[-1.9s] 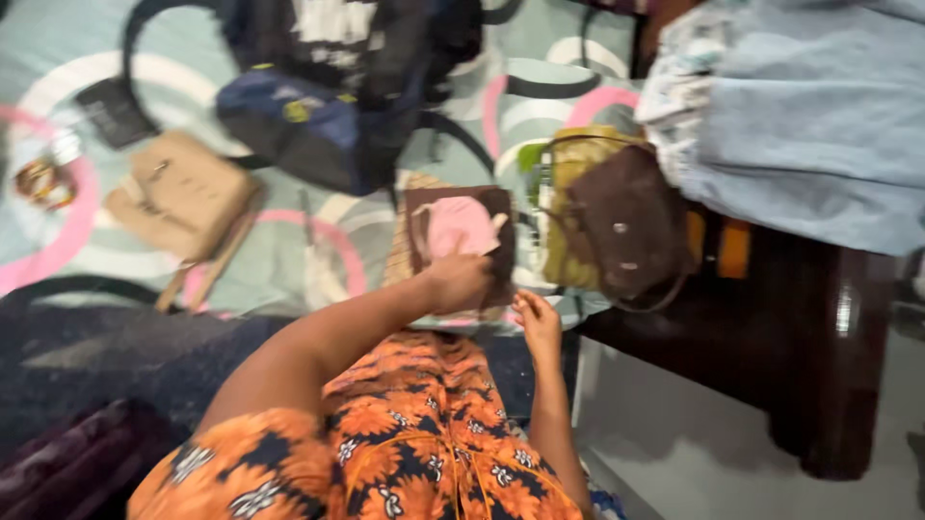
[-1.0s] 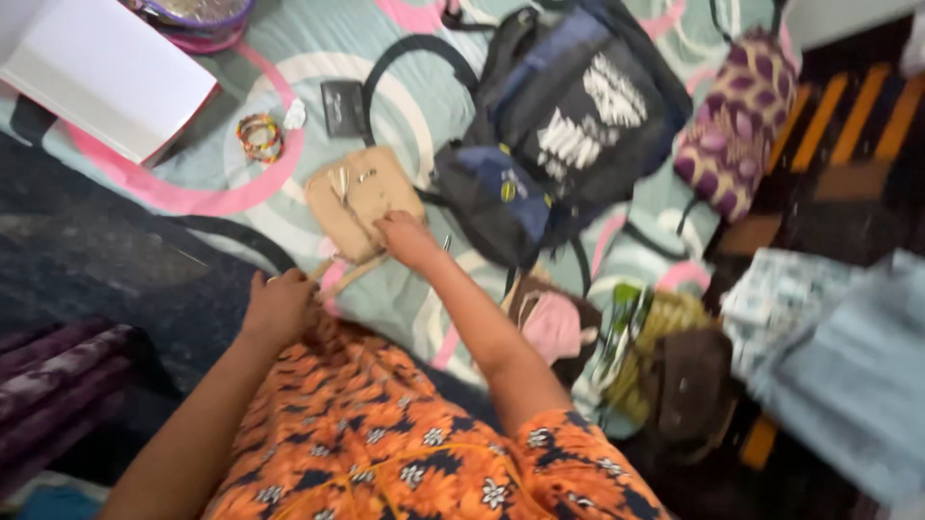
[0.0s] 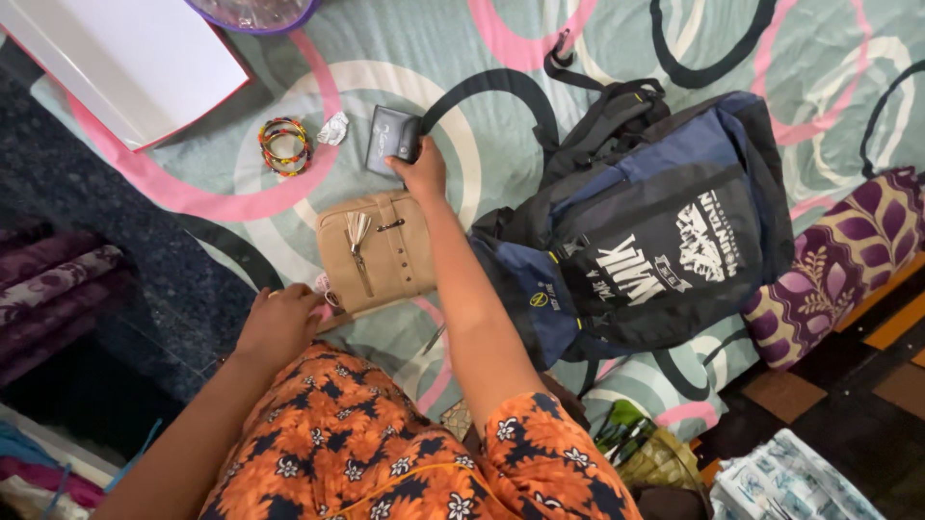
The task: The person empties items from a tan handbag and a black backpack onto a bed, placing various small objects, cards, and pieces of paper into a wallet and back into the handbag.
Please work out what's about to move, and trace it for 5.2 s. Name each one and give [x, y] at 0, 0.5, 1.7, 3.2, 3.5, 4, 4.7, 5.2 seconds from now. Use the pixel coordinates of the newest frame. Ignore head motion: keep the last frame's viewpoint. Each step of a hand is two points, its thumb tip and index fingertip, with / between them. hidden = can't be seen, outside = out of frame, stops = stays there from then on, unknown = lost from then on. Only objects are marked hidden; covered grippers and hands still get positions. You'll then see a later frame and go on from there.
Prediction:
black wallet: [392, 142] [344, 255] outside outside outside outside outside outside
left hand: [318, 317]/[323, 300] [348, 238]/[336, 217] [240, 290]/[345, 313] [238, 273]/[321, 303] [268, 273]/[324, 309] [245, 286]/[314, 303] [227, 297]/[312, 270] [227, 284]/[305, 276]
right hand: [386, 160]/[412, 144] [368, 246]/[389, 210] [297, 392]/[322, 358] [267, 381]/[286, 352] [283, 371]/[285, 351] [298, 369]/[279, 366] [266, 406]/[221, 399] [226, 407]/[208, 405]

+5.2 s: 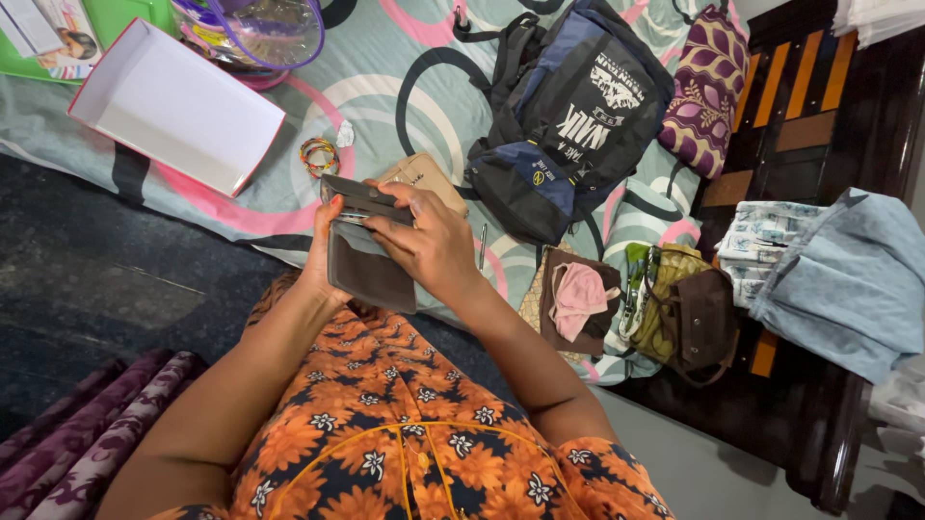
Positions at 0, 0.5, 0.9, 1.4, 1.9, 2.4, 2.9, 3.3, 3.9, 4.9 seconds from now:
black wallet: [369, 244] [378, 238] [422, 224] [437, 221] [418, 222] [468, 268] [550, 306] [655, 325] [670, 319] [708, 345]
tan handbag: [425, 181] [425, 181] [425, 181] [425, 181] [425, 181] [425, 181] [425, 181] [425, 181] [425, 181] [528, 133]
left hand: [335, 194]/[375, 187] [336, 194]/[379, 181] [363, 196]/[419, 193] [337, 195]/[423, 210] [401, 227]/[401, 215] [451, 271]/[444, 264] [537, 309]/[521, 299] [557, 316]/[546, 302] [548, 303]/[539, 288] [377, 258]/[368, 248]
right hand: [375, 237]/[370, 222] [396, 292]/[392, 232] [434, 236]/[439, 221] [456, 217]/[439, 205] [423, 244]/[431, 224] [446, 276]/[441, 263] [521, 321]/[519, 316] [653, 336]/[646, 333] [657, 328]/[680, 337] [412, 219]/[399, 200]

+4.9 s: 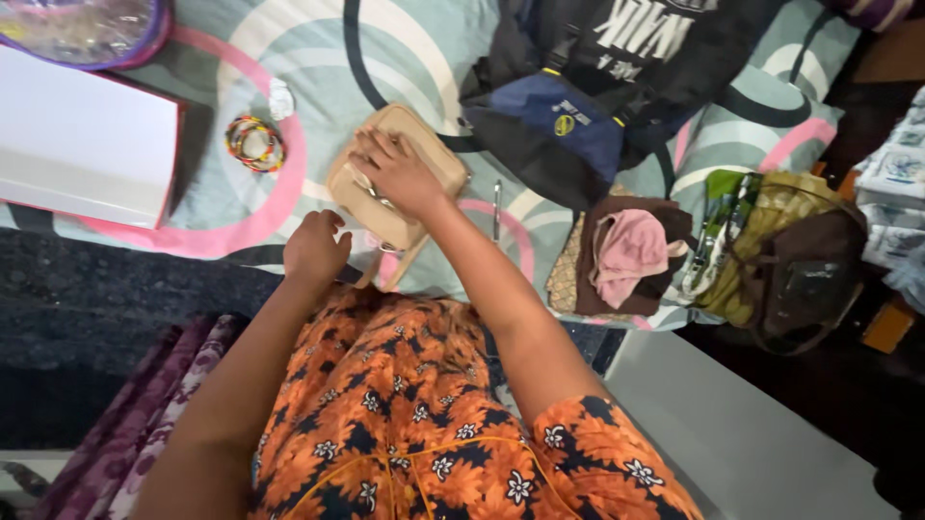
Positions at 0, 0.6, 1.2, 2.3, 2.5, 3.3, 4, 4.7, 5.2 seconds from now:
tan handbag: [395, 176] [375, 182] [407, 203] [435, 261] [405, 264] [380, 246] [384, 229] [384, 238] [397, 259]
left hand: [348, 235]/[337, 223] [333, 228]/[336, 191] [398, 228]/[383, 206] [387, 215]/[385, 195] [380, 215]/[373, 202] [387, 221]/[389, 216] [390, 227]/[393, 224] [381, 220]/[389, 213] [367, 238]/[379, 215]
right hand: [382, 177]/[360, 155] [357, 178]/[345, 168] [460, 297]/[456, 294] [428, 255]/[415, 244] [418, 256]/[412, 250] [417, 247]/[416, 246] [397, 214]/[397, 202] [405, 242]/[406, 232] [461, 255]/[455, 238]

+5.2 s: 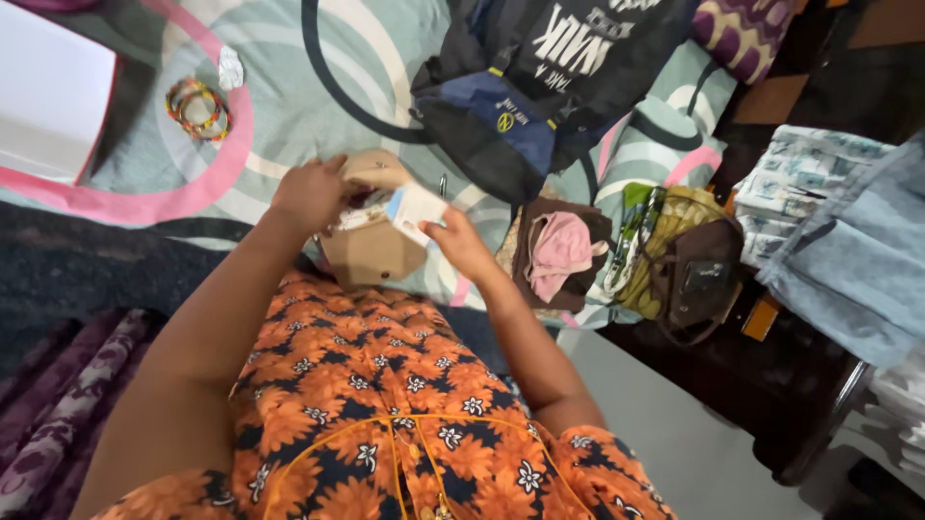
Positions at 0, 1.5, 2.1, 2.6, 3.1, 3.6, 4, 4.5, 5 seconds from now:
tan handbag: [369, 214] [393, 251] stops
stack of cards and papers: [416, 212] [398, 179] [376, 187] [384, 194] [388, 186] [382, 176] [403, 170] stops
left hand: [329, 212]/[342, 190] [366, 169]/[381, 167] [355, 166]/[364, 162] [380, 178]/[384, 172] [381, 172]/[376, 161] [353, 157]/[369, 157] [365, 164]/[374, 153] stops
right hand: [423, 231]/[416, 216] [421, 218]/[408, 203] [469, 167]/[478, 160] [394, 196]/[409, 168] [460, 166]/[479, 142] [462, 162]/[458, 158] [447, 175]/[459, 162] [445, 177]/[457, 162] [449, 178]/[473, 153]

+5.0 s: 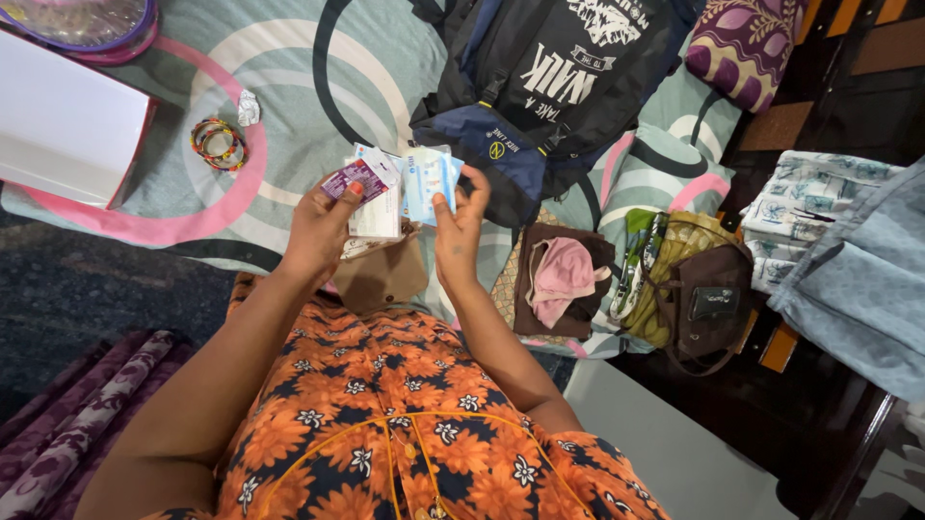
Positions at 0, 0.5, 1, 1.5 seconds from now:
stack of cards and papers: [393, 191] [399, 190] [389, 192] [372, 205]
left hand: [357, 187]/[366, 176] [384, 210]/[386, 193] [372, 203]/[347, 159] [371, 205]/[362, 187]
right hand: [438, 198]/[461, 175] [409, 201]/[417, 188] [418, 202]/[437, 169] [362, 250]/[423, 160]

